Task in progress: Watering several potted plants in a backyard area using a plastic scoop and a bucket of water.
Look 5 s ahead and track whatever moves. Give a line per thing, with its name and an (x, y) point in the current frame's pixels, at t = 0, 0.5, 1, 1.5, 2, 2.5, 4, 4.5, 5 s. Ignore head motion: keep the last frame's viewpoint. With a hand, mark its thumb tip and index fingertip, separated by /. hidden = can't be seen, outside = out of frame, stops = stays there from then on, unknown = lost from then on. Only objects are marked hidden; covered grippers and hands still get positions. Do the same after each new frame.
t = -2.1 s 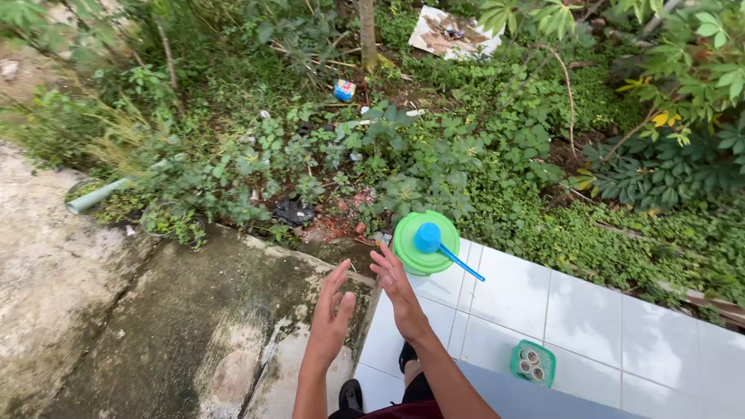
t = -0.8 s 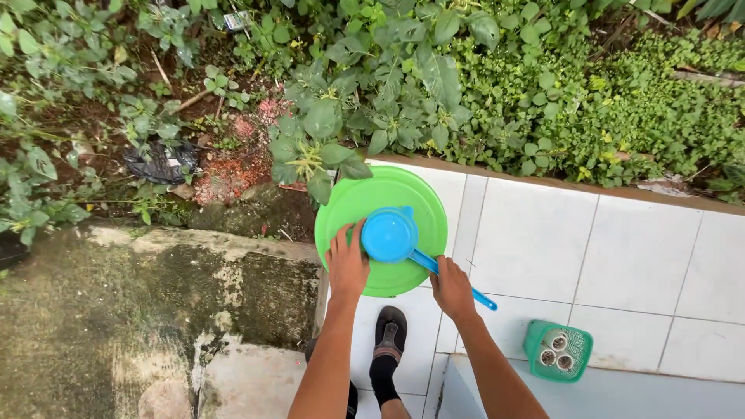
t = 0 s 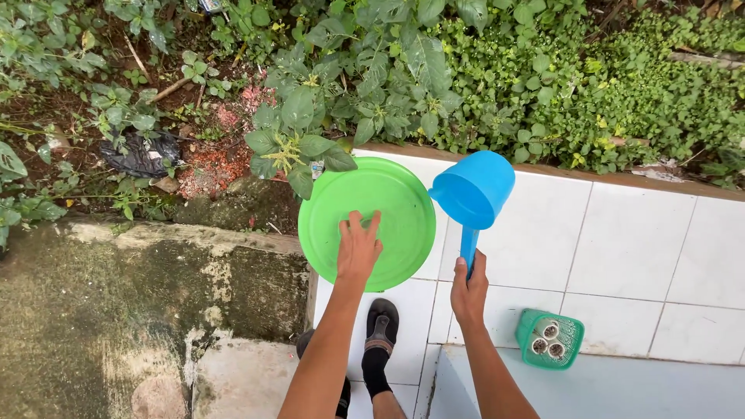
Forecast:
blue plastic water scoop: (473, 200) (465, 200) (455, 192) (694, 332) (534, 342) (606, 323) (365, 210) (350, 233) (358, 270)
green bucket lid: (368, 223) (368, 223) (368, 231) (563, 231) (478, 256) (501, 254) (452, 239) stops
left hand: (375, 242)/(376, 216) (372, 242)/(371, 222) (318, 235)/(293, 219) (372, 267)/(370, 247) (470, 289)/(441, 253) (455, 282)/(444, 256) (398, 323)/(396, 306) (392, 330)/(398, 324) (378, 390)/(384, 375)
right hand: (465, 260)/(465, 252) (436, 252)/(439, 249) (421, 246)/(428, 242) (567, 313)/(614, 323) (516, 312)/(545, 312) (520, 315)/(530, 323) (389, 277)/(387, 247) (369, 270)/(373, 259) (376, 338)/(376, 311)

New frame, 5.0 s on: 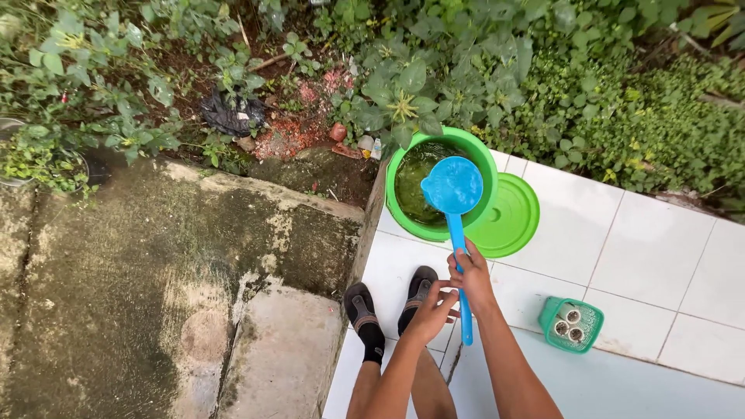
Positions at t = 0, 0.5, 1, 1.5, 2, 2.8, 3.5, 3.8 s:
blue plastic water scoop: (453, 198) (383, 216) outside outside outside outside outside outside
left hand: (456, 293)/(457, 288) (422, 339)/(418, 298) outside outside outside outside outside outside
right hand: (460, 251)/(458, 236) (420, 305)/(413, 263) outside/(105, 415) outside outside outside outside outside

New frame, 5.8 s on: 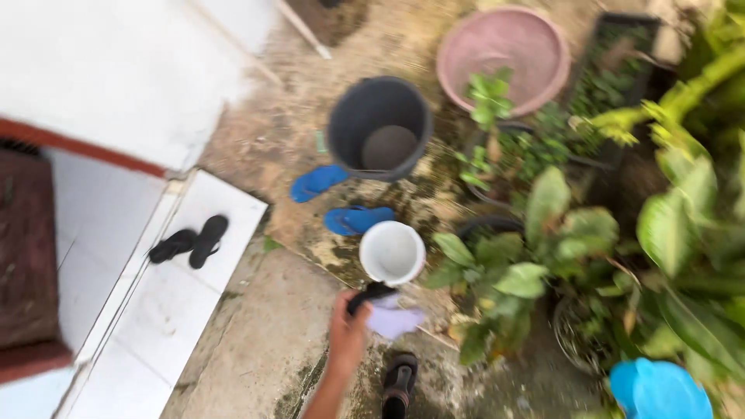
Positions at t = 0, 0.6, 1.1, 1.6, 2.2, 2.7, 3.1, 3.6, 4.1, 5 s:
blue plastic water scoop: hidden hidden (677, 408) outside outside outside outside outside outside (600, 367)
lilac and black cloth: (388, 313) (236, 111) stops
left hand: (368, 306)/(362, 291) (269, 189)/(256, 172) outside outside outside outside outside outside outside outside

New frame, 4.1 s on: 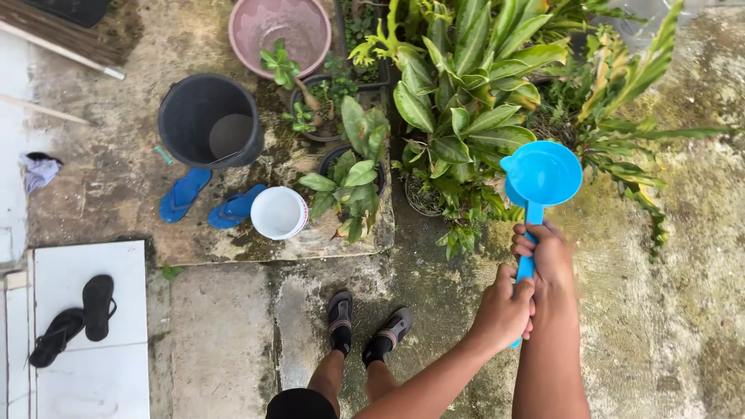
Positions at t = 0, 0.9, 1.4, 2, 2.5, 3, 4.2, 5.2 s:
blue plastic water scoop: (540, 186) (386, 182) (380, 177) (418, 176) (428, 184) (407, 178) (406, 168) (354, 69)
left hand: (528, 282)/(525, 285) (392, 257)/(397, 262) (384, 259)/(388, 259) (418, 260)/(422, 262) (365, 206)/(370, 199) (323, 196)/(328, 190) (340, 210)/(333, 205) (360, 152)/(368, 158)
right hand: (530, 227)/(529, 220) (397, 210)/(398, 202) (390, 201)/(404, 192) (418, 204)/(428, 194) (431, 210)/(436, 201) (407, 206)/(418, 192) (407, 198)/(418, 184) (360, 117)/(371, 94)

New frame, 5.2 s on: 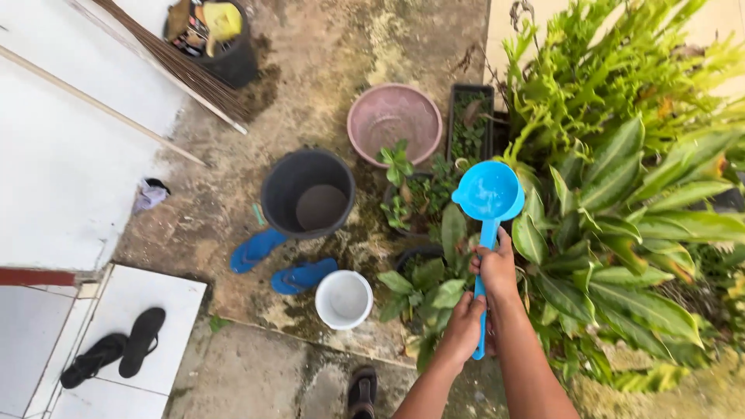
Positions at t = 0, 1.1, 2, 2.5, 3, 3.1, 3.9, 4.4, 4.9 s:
blue plastic water scoop: (489, 203) (506, 137) (512, 95) (607, 284) outside outside hidden hidden hidden
left hand: (480, 299)/(488, 308) (475, 243)/(488, 250) (493, 246)/(506, 245) (480, 373)/(484, 378) outside outside unknown
right hand: (480, 250)/(495, 226) (487, 194)/(515, 166) (497, 183)/(519, 132) (563, 345)/(574, 334) outside outside unknown

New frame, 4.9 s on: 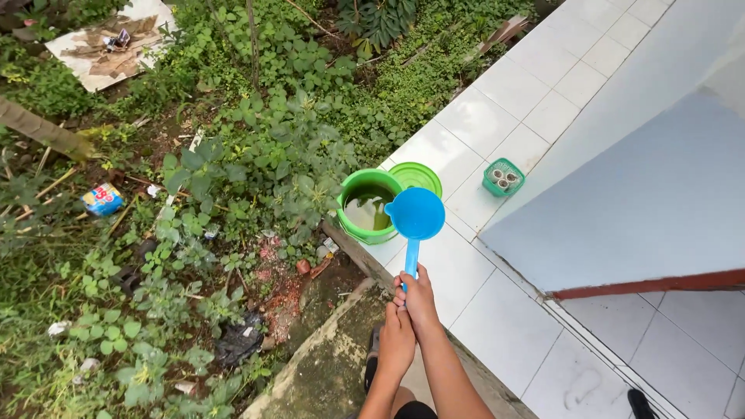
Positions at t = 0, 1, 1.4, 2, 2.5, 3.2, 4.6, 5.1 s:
blue plastic water scoop: (416, 222) (386, 200) (378, 207) (378, 197) (375, 202) (378, 186) outside outside
left hand: (402, 311)/(407, 317) (394, 251)/(394, 250) (393, 249)/(392, 250) (389, 264)/(390, 257) (390, 255)/(394, 252) (385, 259)/(391, 256) outside outside
right hand: (403, 275)/(406, 263) (384, 233)/(390, 220) (383, 231)/(387, 222) (381, 219)/(379, 220) (381, 217)/(379, 220) (384, 205)/(380, 209) outside outside

